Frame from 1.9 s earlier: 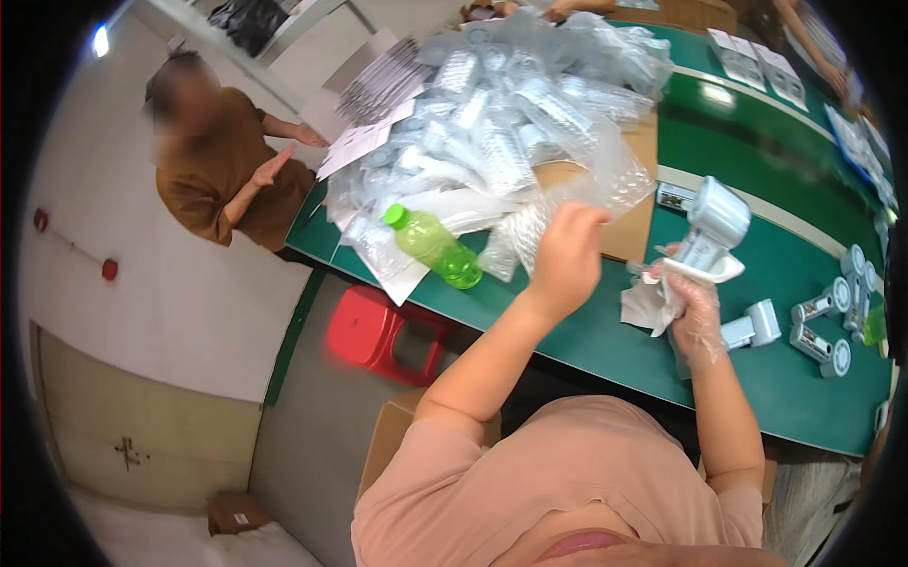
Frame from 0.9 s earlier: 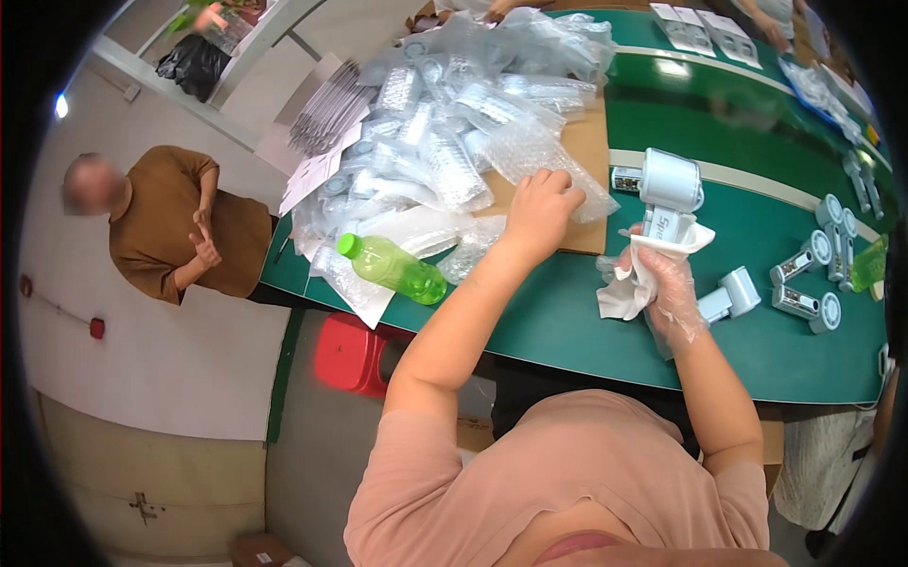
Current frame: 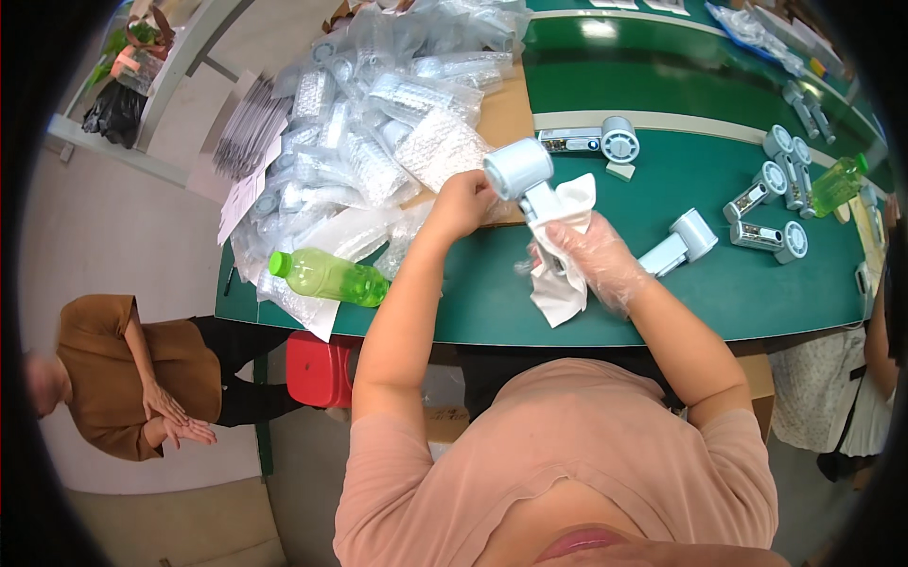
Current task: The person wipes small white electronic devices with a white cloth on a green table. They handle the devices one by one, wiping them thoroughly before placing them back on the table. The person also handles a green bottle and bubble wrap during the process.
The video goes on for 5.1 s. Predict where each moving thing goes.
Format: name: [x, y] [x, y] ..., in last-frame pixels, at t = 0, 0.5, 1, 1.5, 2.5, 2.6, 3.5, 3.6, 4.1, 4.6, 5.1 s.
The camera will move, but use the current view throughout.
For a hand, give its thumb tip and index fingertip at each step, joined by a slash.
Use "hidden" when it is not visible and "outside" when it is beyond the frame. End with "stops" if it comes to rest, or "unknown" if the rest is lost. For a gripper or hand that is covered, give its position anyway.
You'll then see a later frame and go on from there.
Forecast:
pale blue handheld fan: [531, 187] [508, 224] [527, 225] [530, 174] [549, 158] [542, 176] [566, 183] [565, 180] [566, 189] stops
bubble wrap bag: [443, 150] [461, 146] [463, 154] [487, 94] [498, 118] [506, 145] [551, 163] [549, 160] [548, 167] stops
white cloth: [562, 258] [558, 273] [568, 265] [558, 248] [560, 228] [564, 244] [587, 231] [596, 228] [631, 193] [633, 195] [650, 203]
green plastic bottle: [332, 278] [332, 278] [332, 278] [332, 278] [332, 278] [332, 278] [332, 278] [332, 278] [228, 223] [179, 248] [208, 232]
left hand: [489, 195]/[494, 191] [492, 181]/[491, 181] [520, 200]/[516, 197] [501, 192]/[490, 157] [539, 163]/[538, 146] [539, 180]/[539, 169] [364, 284]/[309, 312] [367, 275]/[320, 284] [241, 212]/[242, 209] [176, 236]/[177, 239] [205, 223]/[213, 227]
right hand: [543, 218]/[538, 219] [527, 246]/[532, 250] [542, 226]/[541, 234] [555, 202]/[566, 160] [547, 188]/[546, 164] [545, 208]/[559, 172] [600, 193]/[594, 160] [608, 180]/[601, 151] [648, 159]/[650, 139] [651, 167]/[657, 150] [663, 169]/[665, 153]

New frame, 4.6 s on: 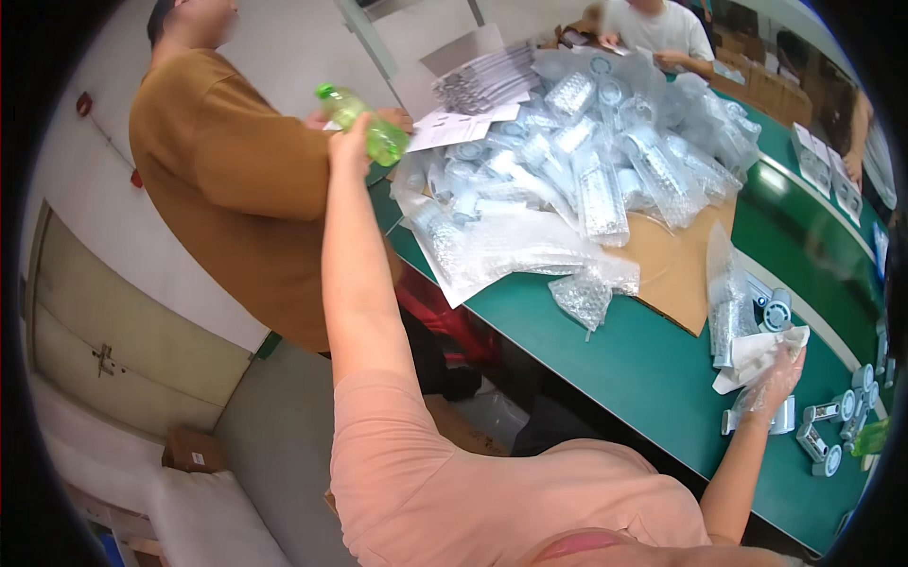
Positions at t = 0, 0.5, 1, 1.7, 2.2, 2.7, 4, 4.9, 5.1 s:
white cloth: [755, 357] [762, 371] [760, 371] [757, 370] [758, 366] [755, 367] [769, 370] stops
green plastic bottle: [365, 125] [401, 134] [398, 116] [387, 131] [342, 129] [347, 159] [339, 166] [357, 153] [363, 153]
left hand: [368, 114]/[364, 117] [400, 123]/[402, 132] [394, 104]/[400, 112] [391, 120]/[389, 129] [339, 118]/[350, 120] [339, 148]/[352, 151] [323, 170]/[335, 170] [342, 159]/[352, 153] [347, 156]/[359, 152]

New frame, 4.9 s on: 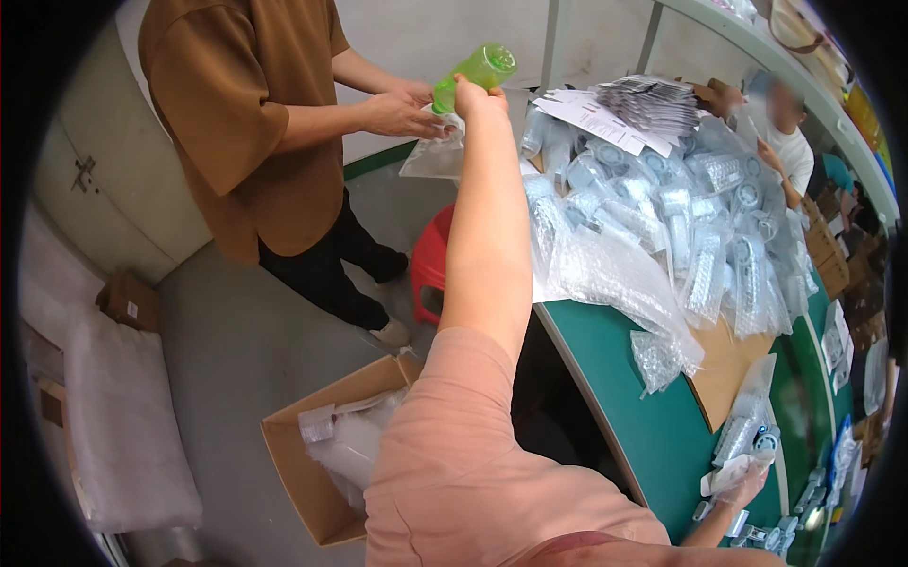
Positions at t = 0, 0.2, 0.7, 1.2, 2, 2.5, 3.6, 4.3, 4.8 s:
white cloth: [729, 475] [729, 473] [728, 472] [725, 471] [720, 474] [717, 477] [740, 500] [754, 564] [716, 534]
green plastic bottle: [472, 77] [479, 81] [522, 123] [696, 206] [752, 376] [598, 296] [626, 312] stops
left hand: [454, 74]/[467, 74] [462, 74]/[476, 77] [527, 111]/[522, 120] [704, 221]/[694, 201] [726, 420]/[739, 365] [608, 329]/[588, 282] outside [697, 503]/[694, 490] [690, 494]/[683, 504]
right hand: [754, 461]/[762, 450] [755, 458]/[762, 448] [756, 458]/[761, 447] [755, 462]/[759, 451] [749, 466]/[753, 455] [748, 468]/[753, 455] [772, 508]/[781, 482] outside/[778, 563] [761, 503]/[759, 485]

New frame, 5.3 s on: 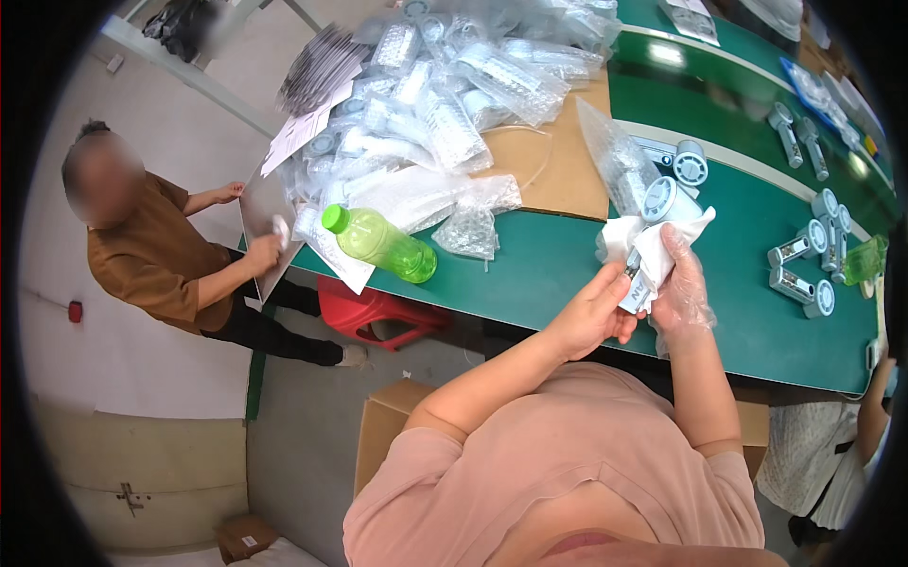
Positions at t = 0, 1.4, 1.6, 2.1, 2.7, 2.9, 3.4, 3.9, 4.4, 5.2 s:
white cloth: [653, 247] [473, 327] [257, 283] [270, 296] [273, 274] [271, 266] [220, 243] [245, 247] stops
green plastic bottle: [380, 244] [380, 244] [380, 244] [380, 244] [380, 244] [380, 244] [380, 244] [358, 232] [229, 296] [219, 297]
pale blue handheld fan: [655, 234] [586, 209] stops
left hand: [627, 275]/[642, 280] [479, 287]/[474, 274] [252, 305]/[252, 297] [255, 285]/[260, 283] [256, 266]/[257, 263] [251, 258]/[249, 252] [215, 239]/[218, 239] [406, 249]/[365, 230] [238, 298]/[226, 291] [241, 270]/[243, 270]
right hand: [671, 223]/[650, 218] [557, 327]/[523, 236] [559, 299]/[525, 239] [570, 287]/[545, 241] [574, 286]/[552, 247] [579, 286]/[559, 250] [562, 293]/[541, 254] [502, 289]/[472, 252] [566, 281]/[541, 247] [562, 284]/[542, 250]

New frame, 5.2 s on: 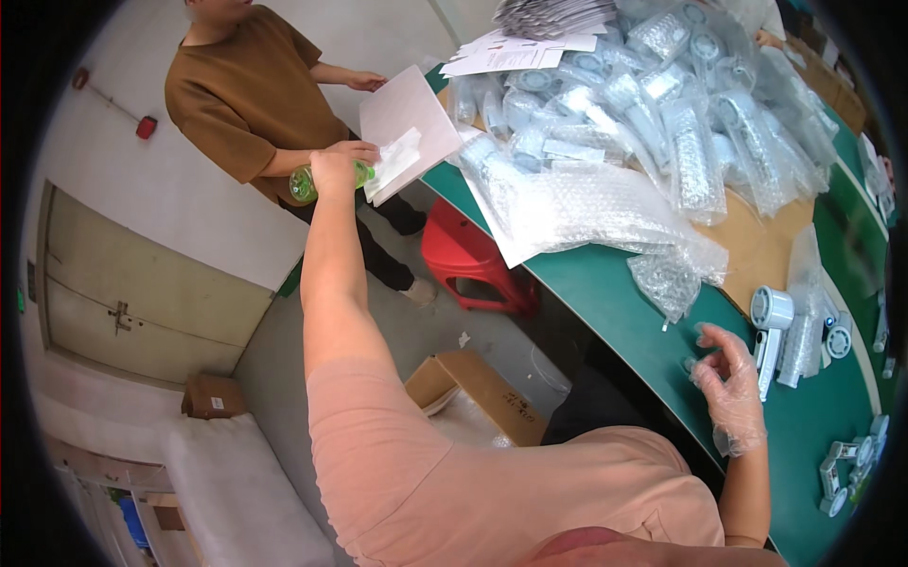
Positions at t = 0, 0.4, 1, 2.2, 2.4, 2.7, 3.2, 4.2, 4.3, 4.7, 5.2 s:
green plastic bottle: [329, 179] [332, 175] [346, 168] [737, 206] [604, 232] [586, 218] [609, 230] stops
white cloth: hidden hidden hidden hidden hidden hidden hidden [871, 353] [845, 354] [730, 300] [752, 378]
left hand: [367, 161]/[367, 162] [353, 167]/[349, 168] [354, 160]/[351, 162] [722, 241]/[706, 178] [602, 252]/[568, 201] [591, 230]/[544, 190] [607, 310]/[598, 279] [820, 336]/[840, 302] [838, 339]/[855, 315] [744, 248]/[752, 261] [746, 331]/[748, 347]
right hand: [702, 373]/[705, 332] [705, 372]/[711, 330] [708, 368]/[718, 327] [789, 433]/[807, 406] [796, 422]/[811, 394] [868, 335]/[884, 302] unknown

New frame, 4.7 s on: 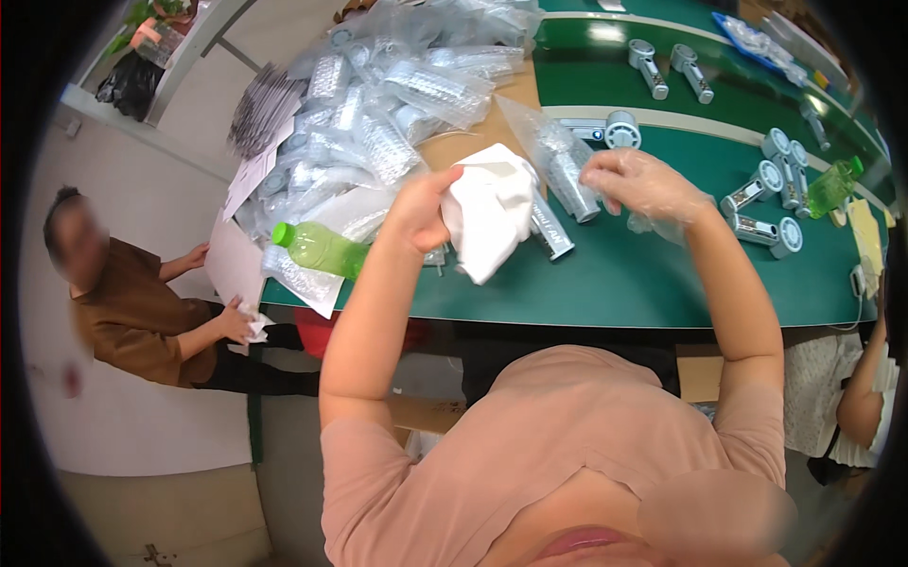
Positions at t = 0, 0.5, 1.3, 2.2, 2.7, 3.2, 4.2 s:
green plastic bottle: [324, 249] [324, 249] [444, 234] [459, 237] [470, 251] [331, 252] [338, 255]
white cloth: [490, 208] [522, 245] [527, 215] [527, 234] [529, 230] [597, 175] [660, 165]
pale blue handheld fan: [647, 67] [647, 67] [647, 67] [647, 67] [647, 67] [647, 67] [597, 59]
left hand: [462, 167]/[485, 167] [489, 221]/[513, 227] [465, 246]/[445, 210] [481, 252]/[469, 225] [484, 275]/[457, 241] [352, 251]/[301, 263] [627, 98]/[617, 84]
right hand: [587, 184]/[590, 192] [538, 280]/[509, 213] [539, 181]/[524, 179] [539, 193]/[520, 188] [539, 196]/[519, 192] [645, 151]/[625, 147] [694, 165]/[684, 156]

